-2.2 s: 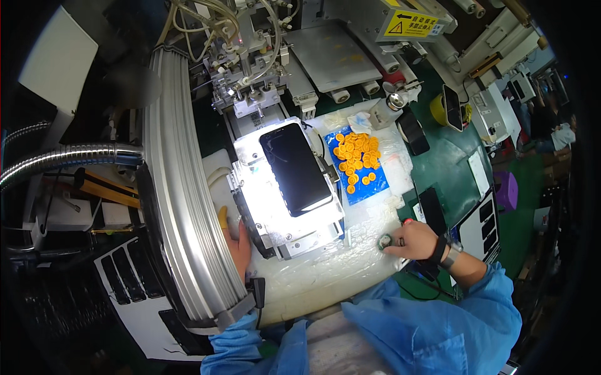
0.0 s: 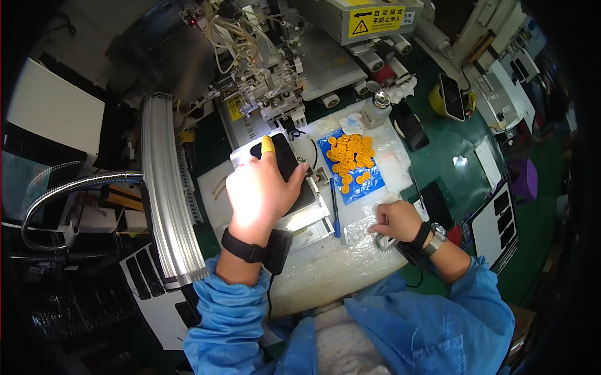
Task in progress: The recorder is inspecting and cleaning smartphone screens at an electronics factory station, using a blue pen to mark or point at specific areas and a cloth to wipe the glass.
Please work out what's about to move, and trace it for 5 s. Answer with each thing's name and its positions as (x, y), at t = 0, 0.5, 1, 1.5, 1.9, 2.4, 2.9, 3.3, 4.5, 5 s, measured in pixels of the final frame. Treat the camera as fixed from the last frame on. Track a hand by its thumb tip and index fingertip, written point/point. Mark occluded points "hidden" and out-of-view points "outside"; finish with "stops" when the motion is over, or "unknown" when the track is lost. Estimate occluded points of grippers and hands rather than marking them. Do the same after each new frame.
black smartphone screen: (286, 173) (285, 169) (267, 227) (214, 289) (177, 323) (184, 320) (184, 320) (181, 330) outside outside
white-topped black screen tray: (164, 295) (164, 295) (164, 295) (164, 295) (164, 295) (174, 303) (176, 299) (174, 309) outside outside
folded white wiping cloth: hidden (387, 241) (387, 239) (396, 232) (396, 228) (398, 228) (396, 228) hidden (351, 278) (350, 277)
left hand: (300, 173)/(262, 164) (297, 166)/(263, 159) (250, 237)/(264, 208) (186, 297)/(191, 289) (163, 329)/(168, 328) (157, 330)/(158, 330) (146, 324)/(149, 330) (144, 334)/(147, 339) outside outside

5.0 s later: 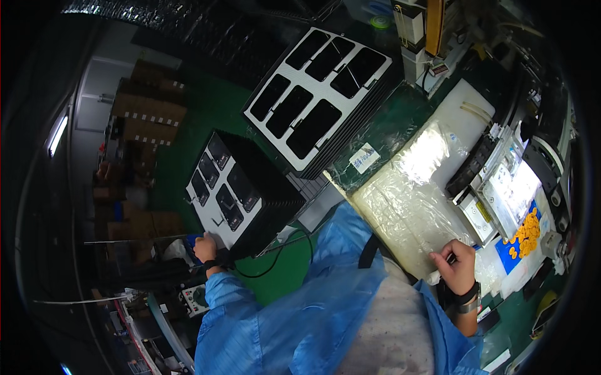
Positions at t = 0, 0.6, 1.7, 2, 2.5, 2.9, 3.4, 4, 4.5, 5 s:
black smartphone screen: (358, 72) (358, 72) (430, 164) (474, 216) (524, 200) (530, 186) stops
folded white wiping cloth: (434, 277) (436, 296) (440, 284) (450, 293) (498, 260) (511, 244) (493, 261) (523, 271) (535, 158) (526, 181)
left hand: (206, 231)/(204, 240) (325, 110)/(315, 95) (418, 164)/(428, 143) (460, 222)/(477, 199) (494, 227)/(528, 192) (506, 211)/(536, 179) (495, 215)/(529, 176) (445, 147)/(456, 129) (442, 151)/(454, 131) unknown
right hand: (433, 256)/(445, 260) (439, 271)/(449, 270) (457, 249)/(464, 240) (460, 252)/(460, 249) (513, 220)/(506, 239) (523, 204)/(515, 223) (504, 224)/(506, 234) (533, 271)/(535, 261) (537, 175)/(538, 157) (530, 211)/(535, 191)

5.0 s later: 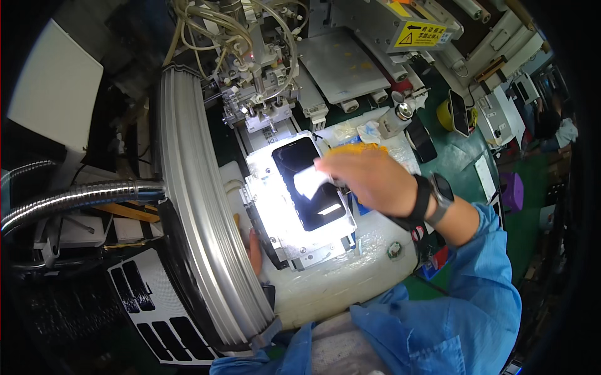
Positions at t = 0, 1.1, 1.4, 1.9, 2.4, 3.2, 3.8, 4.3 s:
folded white wiping cloth: (309, 181) (303, 182) (306, 199) (320, 225) (306, 185) (299, 185) (314, 215) (328, 231)
right hand: (342, 183)/(324, 170) (330, 187)/(310, 175) (334, 207)/(321, 196) (345, 231)/(332, 221) (343, 186)/(324, 176) (329, 189)/(311, 179) (342, 221)/(327, 210) (352, 241)/(336, 231)

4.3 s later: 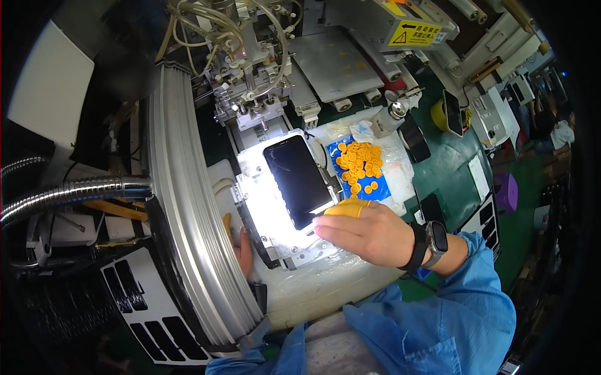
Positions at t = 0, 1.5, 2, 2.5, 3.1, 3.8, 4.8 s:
black smartphone screen: (299, 182) (299, 182) (299, 182) (298, 179) (225, 246) (153, 290) (154, 279)
black smartphone screen: (131, 285) (131, 285) (131, 285) (131, 285) (131, 285) (131, 285) (130, 270)
folded white wiping cloth: (316, 232) (388, 251) (386, 251) (384, 251) (377, 251) (387, 244) (388, 241)
left hand: (240, 237)/(227, 217) (239, 234)/(227, 220) (229, 235)/(218, 224) (312, 177)/(269, 157) (178, 265)/(215, 223) (132, 292)/(141, 289) (135, 266)/(133, 267)
right hand: (341, 241)/(324, 231) (375, 239)/(388, 234) (372, 238)/(385, 233) (369, 238)/(379, 232) (365, 240)/(374, 232) (375, 233)/(385, 226) (376, 230)/(387, 224)

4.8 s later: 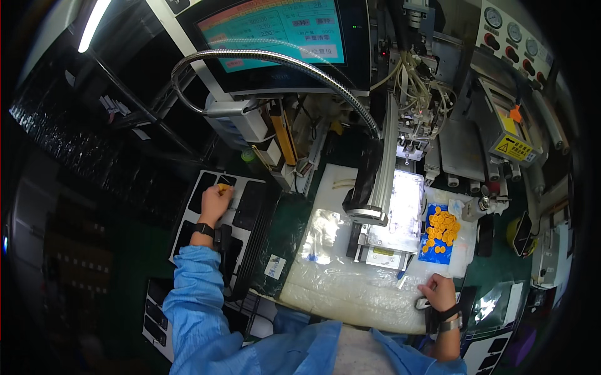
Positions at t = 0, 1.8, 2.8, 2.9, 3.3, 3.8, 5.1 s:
black smartphone screen: (224, 190) (407, 227) (404, 207) stops
folded white wiping cloth: (423, 303) (418, 276) (414, 270) (414, 269) (461, 250) (470, 226) (483, 204)
left hand: (233, 191)/(229, 190) (385, 232)/(388, 206) (391, 239)/(402, 196) (392, 236)/(401, 193) (332, 219)/(331, 203) (327, 237)/(331, 219) (328, 235)/(330, 219)
right hand: (420, 289)/(430, 289) (409, 246)/(409, 253) (403, 243)/(409, 244) (404, 242)/(409, 245) (466, 226)/(474, 219) (471, 208)/(479, 201) (489, 216)/(492, 205)

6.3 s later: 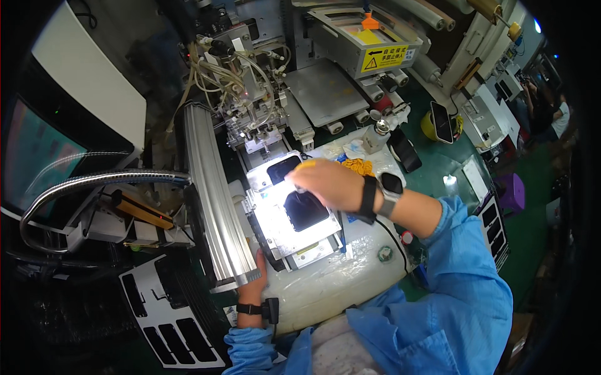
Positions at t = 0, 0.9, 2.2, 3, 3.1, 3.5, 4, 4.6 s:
folded white wiping cloth: (285, 190) (306, 194) (288, 192) (304, 220) (304, 221) (309, 229) (310, 230) (381, 255)
right hand: (309, 188)/(293, 183) (333, 193)/(315, 186) (313, 192)/(294, 184) (329, 226)/(313, 216) (329, 227)/(314, 217) (334, 232)/(317, 224) (335, 234)/(317, 225) (381, 252)/(376, 248)

